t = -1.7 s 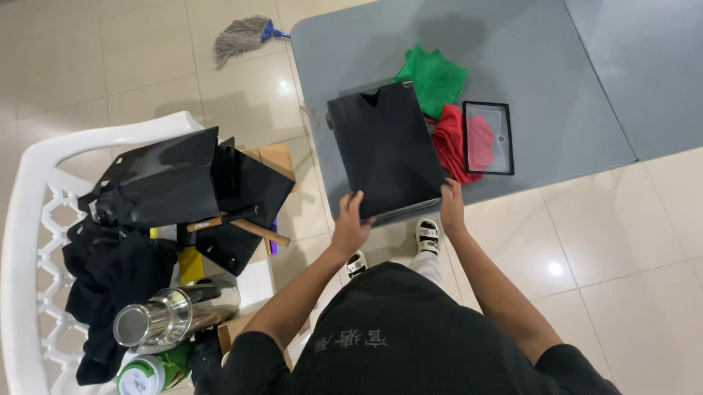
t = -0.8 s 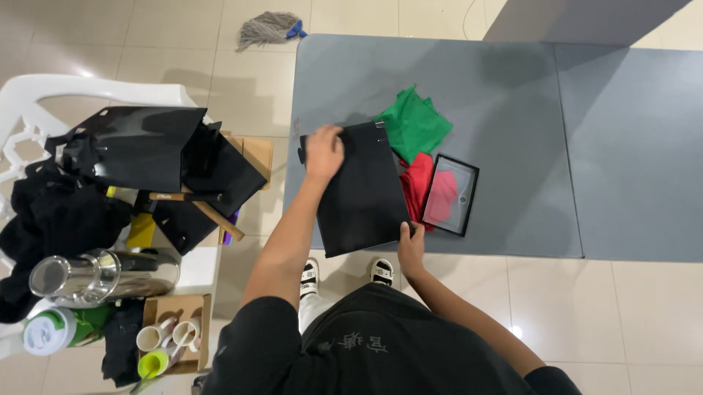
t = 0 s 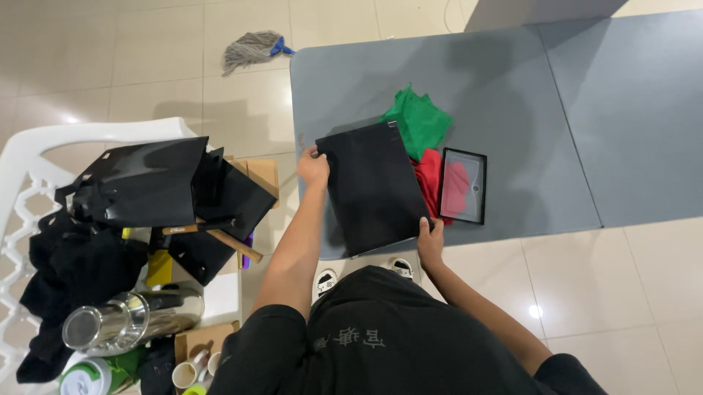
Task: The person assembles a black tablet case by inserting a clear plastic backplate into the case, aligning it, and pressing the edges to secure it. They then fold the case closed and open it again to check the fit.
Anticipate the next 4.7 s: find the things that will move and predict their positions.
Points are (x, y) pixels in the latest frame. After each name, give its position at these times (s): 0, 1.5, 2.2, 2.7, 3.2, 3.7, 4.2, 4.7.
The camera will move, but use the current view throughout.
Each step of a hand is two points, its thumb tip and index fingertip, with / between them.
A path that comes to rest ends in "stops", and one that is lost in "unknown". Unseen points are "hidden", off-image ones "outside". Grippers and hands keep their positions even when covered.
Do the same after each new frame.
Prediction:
black folding plastic case body: (373, 187) (397, 148) (392, 167) (403, 172) (362, 163) (370, 164) (380, 162) (390, 160)
clear plastic panel with black frame: (387, 248) (420, 220) (425, 223) (412, 166) (381, 128) (365, 125) (368, 127) (385, 128)
left hand: (323, 155)/(315, 147) (379, 219)/(371, 212) (381, 226)/(367, 224) (352, 148)/(337, 152) (297, 130)/(307, 138) (295, 135)/(308, 133) (323, 173)/(295, 154) (376, 188)/(317, 164)
right hand: (424, 218)/(429, 217) (456, 188)/(449, 176) (451, 176)/(442, 170) (426, 93)/(429, 109) (404, 70)/(403, 72) (389, 72)/(389, 76) (390, 73)/(389, 68) (380, 153)/(355, 120)

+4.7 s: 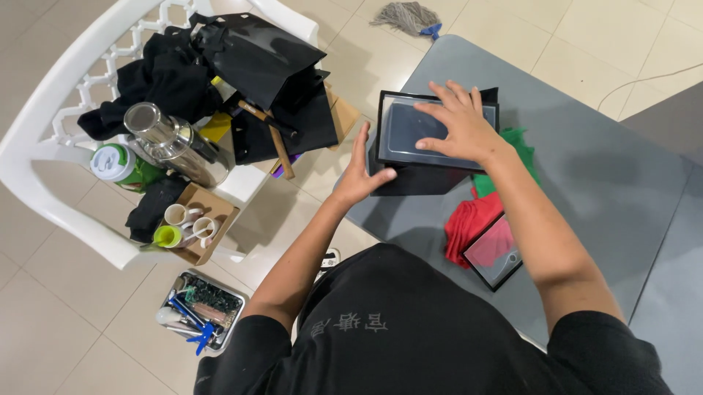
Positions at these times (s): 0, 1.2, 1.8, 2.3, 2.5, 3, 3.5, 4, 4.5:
left hand: (395, 174)/(364, 123) (385, 167)/(377, 135) (386, 167)/(388, 140) (373, 143)/(358, 104) (371, 113)/(377, 88) (383, 121)/(387, 93) (378, 111)/(385, 104) (386, 135)/(390, 107) (382, 157)/(393, 108)
right hand: (418, 148)/(418, 108) (433, 172)/(412, 118) (435, 170)/(413, 117) (437, 172)/(412, 121) (438, 173)/(413, 120) (439, 176)/(412, 123) (440, 176)/(411, 125) (440, 176)/(412, 125) (442, 174)/(419, 119)

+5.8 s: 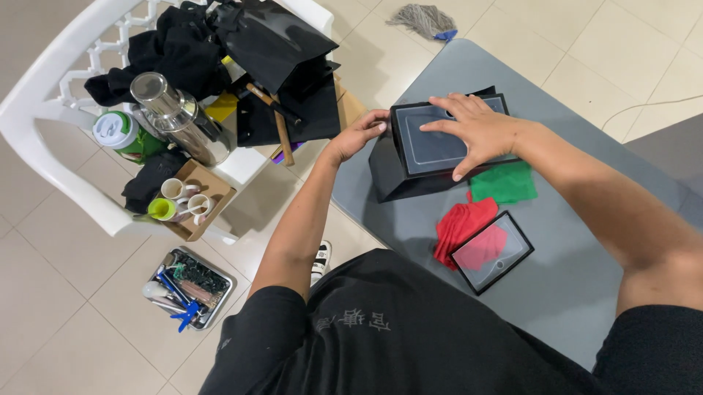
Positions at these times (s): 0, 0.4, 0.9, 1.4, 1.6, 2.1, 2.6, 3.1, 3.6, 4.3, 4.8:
left hand: (385, 126)/(393, 115) (389, 128)/(397, 117) (391, 123)/(395, 117) (402, 187)/(378, 114) (403, 197)/(388, 146) (409, 188)/(392, 142) (409, 189)/(393, 143) (399, 121)/(395, 98) (396, 117)/(398, 98) (397, 118)/(402, 105) (397, 118)/(402, 106)
right hand: (460, 179)/(423, 130) (458, 180)/(422, 130) (462, 180)/(425, 130) (459, 177)/(425, 127) (458, 175)/(423, 126) (460, 176)/(423, 128) (460, 176)/(423, 128) (462, 176)/(423, 130) (458, 174)/(422, 126) (463, 170)/(417, 124) (428, 180)/(417, 153)

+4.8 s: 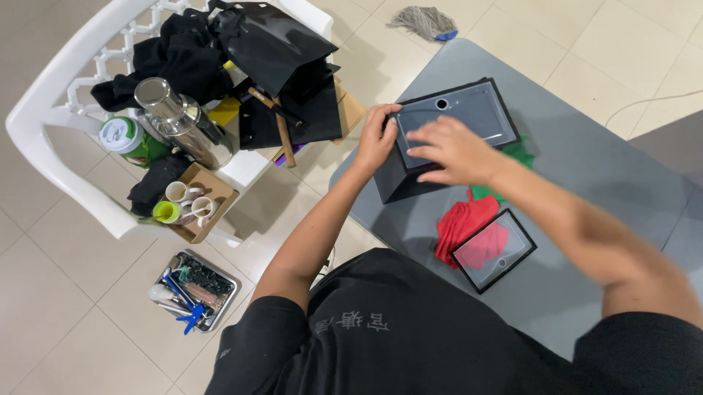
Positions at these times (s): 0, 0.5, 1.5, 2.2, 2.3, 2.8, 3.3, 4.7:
black folding plastic case body: (428, 160) (430, 161) (431, 161) (423, 159) (422, 158) (420, 157) (413, 153) (412, 153)
clear plastic panel with black frame: (454, 125) (455, 125) (452, 126) (437, 121) (436, 120) (432, 118) (421, 115) (420, 116)
left hand: (393, 120)/(397, 108) (392, 120)/(395, 107) (399, 123)/(400, 112) (387, 115)/(391, 97) (387, 112)/(392, 95) (410, 133)/(410, 114) (409, 156)/(423, 131) (419, 163)/(429, 129)
right hand: (425, 181)/(413, 154) (406, 180)/(412, 155) (403, 180)/(411, 158) (476, 136)/(505, 106) (487, 138)/(503, 108) (452, 158)/(467, 133) (459, 169)/(464, 139) (447, 168)/(460, 143)

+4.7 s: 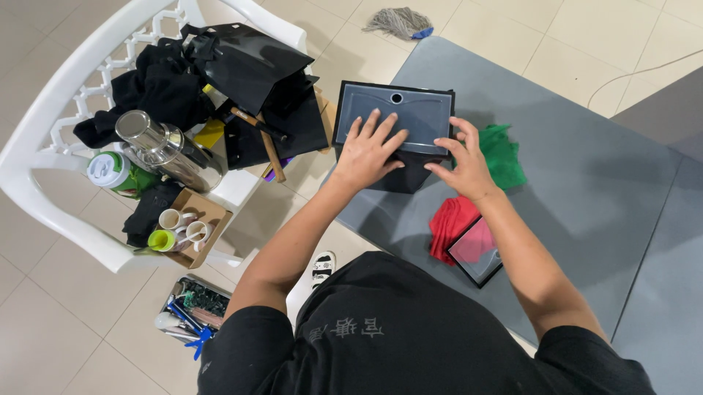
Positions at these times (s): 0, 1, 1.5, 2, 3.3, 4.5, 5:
clear plastic panel with black frame: (394, 120) (392, 118) (391, 114) (390, 117) (390, 110) (413, 114) (393, 109)
left hand: (399, 166)/(404, 131) (393, 161)/(402, 131) (404, 152)/(403, 130) (438, 172)/(430, 145) (425, 177)/(418, 149) (446, 171)/(450, 143) (413, 175)/(421, 151)
right hand: (428, 167)/(437, 142) (413, 177)/(450, 129) (412, 169)/(433, 139) (413, 171)/(424, 141) (444, 144)/(445, 133) (405, 173)/(409, 161) (405, 175)/(421, 152)

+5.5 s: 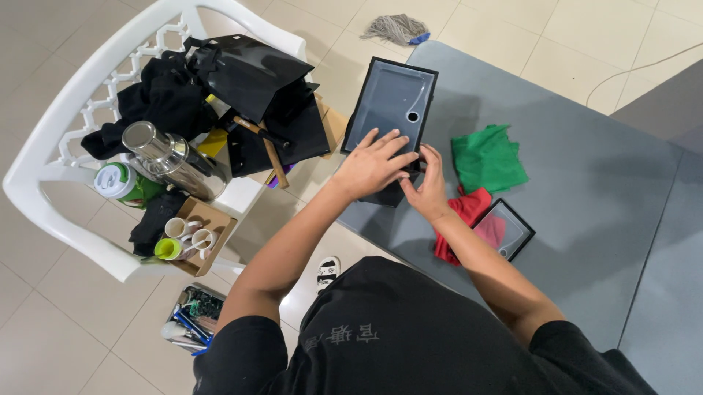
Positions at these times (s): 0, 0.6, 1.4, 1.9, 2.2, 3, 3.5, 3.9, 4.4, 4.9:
black folding plastic case body: (382, 151) (382, 151) (424, 178) (423, 189) (420, 193) (421, 193) (423, 192) (383, 173) (396, 170) (400, 163)
clear plastic panel with black frame: (390, 110) (389, 110) (360, 150) (356, 170) (361, 166) (360, 172) (358, 168) (360, 116) (392, 151) (412, 137)
left hand: (404, 178)/(415, 154) (409, 174)/(412, 146) (349, 181)/(348, 165) (354, 169)/(348, 165) (363, 163)/(363, 154) (360, 172)/(357, 162) (360, 167)/(358, 157) (389, 134)/(375, 107) (398, 135)/(392, 124) (385, 127)/(371, 104)
right hand: (401, 176)/(422, 146) (397, 178)/(407, 159) (370, 194)/(368, 175) (418, 148)/(429, 130) (427, 154)/(431, 153) (379, 186)/(394, 160) (365, 214)/(369, 191) (391, 181)/(400, 156) (422, 202)/(435, 167) (416, 130)/(445, 111)

